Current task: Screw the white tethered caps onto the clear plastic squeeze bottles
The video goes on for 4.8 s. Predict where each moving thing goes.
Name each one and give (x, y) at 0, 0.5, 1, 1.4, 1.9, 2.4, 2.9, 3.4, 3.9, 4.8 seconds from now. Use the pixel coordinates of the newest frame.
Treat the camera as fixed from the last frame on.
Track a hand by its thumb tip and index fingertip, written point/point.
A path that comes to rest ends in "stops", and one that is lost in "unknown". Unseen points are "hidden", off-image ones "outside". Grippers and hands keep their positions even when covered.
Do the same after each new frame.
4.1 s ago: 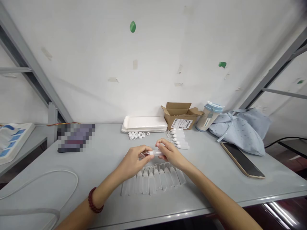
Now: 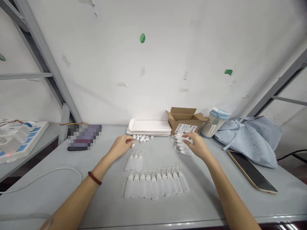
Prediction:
clear plastic squeeze bottle: (140, 163) (140, 163) (144, 163) (155, 153) (155, 157) (154, 158) (156, 153) (157, 152) (157, 156) (158, 153)
white bottle cap: (133, 145) (133, 144) (138, 143) (144, 147) (150, 150) (149, 155) (151, 153) (152, 151) (152, 156) (153, 153)
left hand: (133, 141)/(135, 141) (133, 146)/(136, 146) (137, 145)/(140, 145) (146, 147)/(147, 147) (151, 152)/(153, 150) (149, 155)/(152, 156) (154, 154)/(154, 156) (153, 152)/(155, 155) (156, 156)/(154, 160) (156, 153)/(156, 157)
right hand: (183, 140)/(181, 139) (144, 163)/(137, 164) (144, 160)/(142, 164) (155, 156)/(151, 157) (160, 160)/(156, 166) (163, 161)/(158, 164) (156, 153)/(159, 151) (156, 148)/(159, 149) (155, 152)/(158, 152) (156, 149)/(160, 150)

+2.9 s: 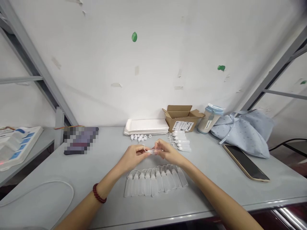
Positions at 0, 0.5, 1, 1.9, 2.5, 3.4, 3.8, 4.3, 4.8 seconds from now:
left hand: (152, 152)/(153, 155) (151, 151)/(153, 154) (154, 155)/(153, 158) (154, 152)/(155, 156) (154, 151)/(152, 160) (153, 151)/(152, 153) (152, 149)/(150, 160) (152, 153)/(150, 161) (153, 153)/(147, 166)
right hand: (154, 151)/(157, 150) (154, 147)/(157, 148) (153, 150)/(156, 151) (154, 147)/(157, 148) (153, 149)/(156, 149) (154, 150)/(153, 149) (155, 147)/(153, 148) stops

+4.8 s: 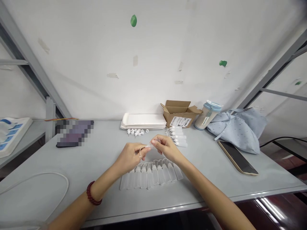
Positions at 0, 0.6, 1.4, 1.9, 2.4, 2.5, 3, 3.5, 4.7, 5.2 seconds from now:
clear plastic squeeze bottle: (153, 145) (154, 145) (182, 130) (183, 131) (182, 131) (182, 131) (180, 131) (177, 132) hidden hidden
clear plastic squeeze bottle: hidden hidden (131, 156) (131, 156) (131, 156) (131, 156) (131, 156) (131, 157) (151, 144) (150, 147)
white bottle cap: (148, 146) (149, 146) (175, 130) (176, 130) (175, 130) (175, 130) hidden hidden hidden hidden
white bottle cap: hidden hidden (130, 132) (132, 134) (133, 133) (134, 134) (134, 134) (129, 137) (143, 140) (145, 143)
left hand: (151, 147)/(143, 160) (148, 148)/(147, 151) (129, 134)/(131, 131) (131, 135)/(135, 132) (131, 136)/(136, 133) (131, 136)/(137, 134) (131, 137)/(137, 135) (128, 139)/(134, 136) (145, 142)/(144, 139) (147, 144)/(146, 141)
right hand: (151, 141)/(152, 146) (154, 135)/(158, 143) (181, 130)/(179, 129) (181, 133)/(180, 131) (181, 132)/(179, 130) (181, 132)/(179, 130) (169, 132)/(167, 129) (137, 156)/(129, 158) (151, 149)/(148, 150) (154, 150)/(149, 152)

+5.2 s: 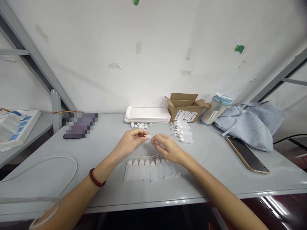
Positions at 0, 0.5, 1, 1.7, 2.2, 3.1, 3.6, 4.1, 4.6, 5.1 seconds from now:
clear plastic squeeze bottle: (154, 141) (158, 139) (158, 139) (158, 140) (155, 135) (158, 130) (157, 132) (161, 130) (155, 134) (156, 137)
white bottle cap: (148, 136) (150, 137) (151, 137) (151, 139) (149, 136) (152, 131) (152, 133) (156, 129) (150, 135) (150, 137)
left hand: (150, 137)/(149, 135) (151, 138)/(151, 134) (152, 137)/(151, 143) (153, 140)/(154, 139) (150, 135)/(148, 143) unknown
right hand: (157, 144)/(153, 145) (157, 137)/(159, 137) (159, 137)/(159, 137) (158, 136)/(159, 137) (157, 135)/(156, 133) (163, 129)/(161, 131) (162, 129)/(160, 131) (165, 126)/(162, 129) (159, 133)/(156, 133) (158, 132)/(162, 142)

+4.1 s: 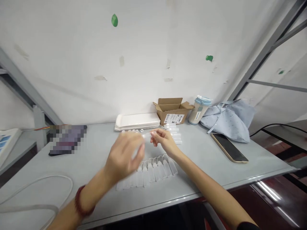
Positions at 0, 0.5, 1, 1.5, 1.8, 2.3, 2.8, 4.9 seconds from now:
clear plastic squeeze bottle: (149, 136) (144, 140) (145, 143) (144, 145) (144, 145) (147, 145) (173, 126) (169, 129)
white bottle cap: (143, 136) (139, 142) (139, 144) (138, 146) (139, 146) (142, 146) (168, 127) hidden
left hand: (142, 143)/(142, 135) (139, 142)/(138, 152) (139, 146)/(139, 147) (141, 145)/(137, 156) (142, 147)/(139, 154) (142, 148)/(142, 150) (129, 135)/(133, 133) (126, 138)/(128, 137)
right hand: (151, 132)/(150, 135) (146, 139)/(144, 139) (147, 139)/(151, 147) (146, 142)/(146, 145) (146, 140)/(148, 147) (146, 138)/(156, 146) (177, 121)/(176, 127) unknown

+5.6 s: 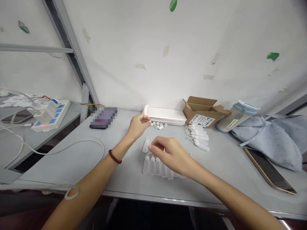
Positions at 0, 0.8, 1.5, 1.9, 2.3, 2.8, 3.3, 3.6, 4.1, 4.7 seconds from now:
clear plastic squeeze bottle: (146, 146) (164, 132) (171, 135) (171, 137) (171, 136) (171, 136) (171, 137) stops
white bottle cap: (150, 121) (154, 126) (168, 131) (166, 133) (166, 132) (166, 134) (165, 135) (166, 134) (167, 135) (167, 137)
left hand: (151, 123)/(150, 121) (156, 127)/(154, 125) (170, 133)/(167, 127) (168, 135)/(166, 131) (169, 135)/(166, 132) (170, 136)/(168, 132) (169, 134)/(167, 137) (169, 135)/(169, 134) (170, 136)/(170, 137) (170, 137)/(169, 142)
right hand: (150, 147)/(152, 152) (164, 134)/(166, 135) (167, 137)/(170, 134) (168, 138)/(169, 135) (171, 138)/(168, 134) (170, 139)/(169, 138) (170, 139)/(169, 139) (171, 138)/(169, 139) (172, 139)/(168, 140) (174, 137)/(168, 139)

